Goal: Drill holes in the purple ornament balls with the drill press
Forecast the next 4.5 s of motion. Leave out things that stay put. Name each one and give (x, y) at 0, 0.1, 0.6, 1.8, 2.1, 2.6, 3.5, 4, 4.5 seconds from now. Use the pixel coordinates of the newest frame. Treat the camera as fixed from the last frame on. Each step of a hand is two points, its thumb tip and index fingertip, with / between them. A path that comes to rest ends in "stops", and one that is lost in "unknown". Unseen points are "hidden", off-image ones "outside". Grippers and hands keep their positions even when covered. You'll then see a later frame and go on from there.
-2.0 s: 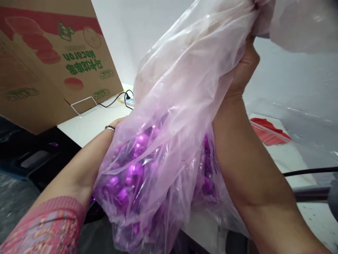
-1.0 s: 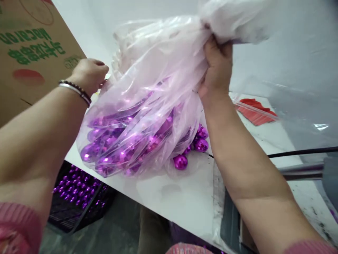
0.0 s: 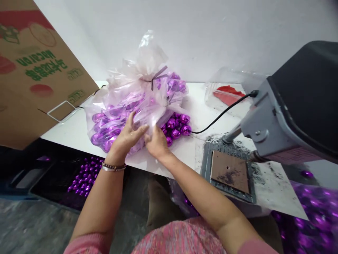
torn knotted plastic bag of purple balls: (164, 120) (163, 119) (154, 118) (158, 129) stops
purple ornament ball: hidden hidden hidden (191, 162) (203, 182) (218, 193) (222, 160) (224, 160) (228, 162)
left hand: (146, 124)/(138, 110) (150, 126)/(135, 107) (123, 99)/(116, 83) (178, 168)/(177, 157) (210, 189)/(201, 171) (234, 205)/(215, 179) (229, 170)/(220, 152) (230, 171)/(226, 152) (235, 172)/(229, 156)
right hand: (142, 133)/(149, 127) (136, 140)/(144, 132) (175, 115)/(181, 113) (186, 167)/(188, 152) (201, 194)/(200, 167) (223, 206)/(219, 182) (271, 198)/(260, 189) (247, 176)/(241, 166) (236, 163)/(233, 160)

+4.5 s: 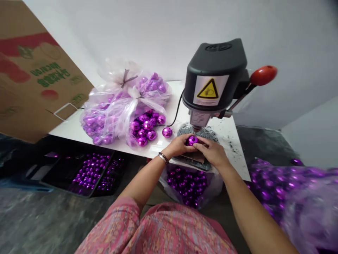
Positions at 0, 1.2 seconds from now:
drill press lever with red knob: (263, 75) (270, 99)
right hand: (195, 140)/(198, 140) (259, 78)/(257, 97)

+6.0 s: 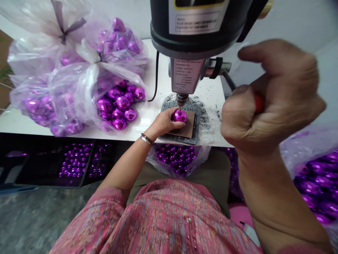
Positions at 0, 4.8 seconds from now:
drill press lever with red knob: (254, 102) (271, 65)
right hand: (242, 97)/(239, 50) (279, 39)/(252, 14)

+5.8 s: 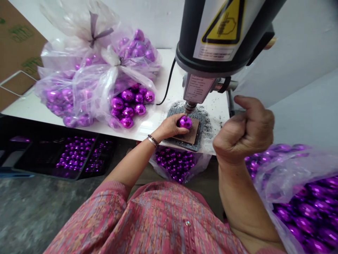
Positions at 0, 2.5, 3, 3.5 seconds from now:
purple ornament ball: (140, 109) (183, 121) (187, 123) (186, 123)
left hand: (186, 131)/(187, 119) (183, 128)/(180, 115) (186, 131)/(186, 117) (186, 131)/(186, 119)

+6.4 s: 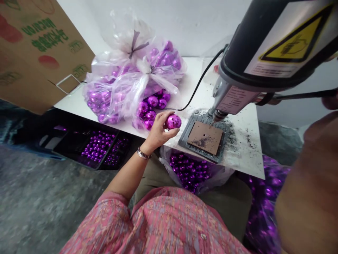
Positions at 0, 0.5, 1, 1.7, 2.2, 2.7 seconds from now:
purple ornament ball: (173, 123) (173, 135) (183, 132) (199, 128) (204, 130) (206, 130)
left hand: (176, 129)/(173, 112) (171, 133)/(172, 123) (187, 131)/(184, 124) (202, 136)/(200, 121) (205, 138)/(208, 121) (211, 136)/(208, 126)

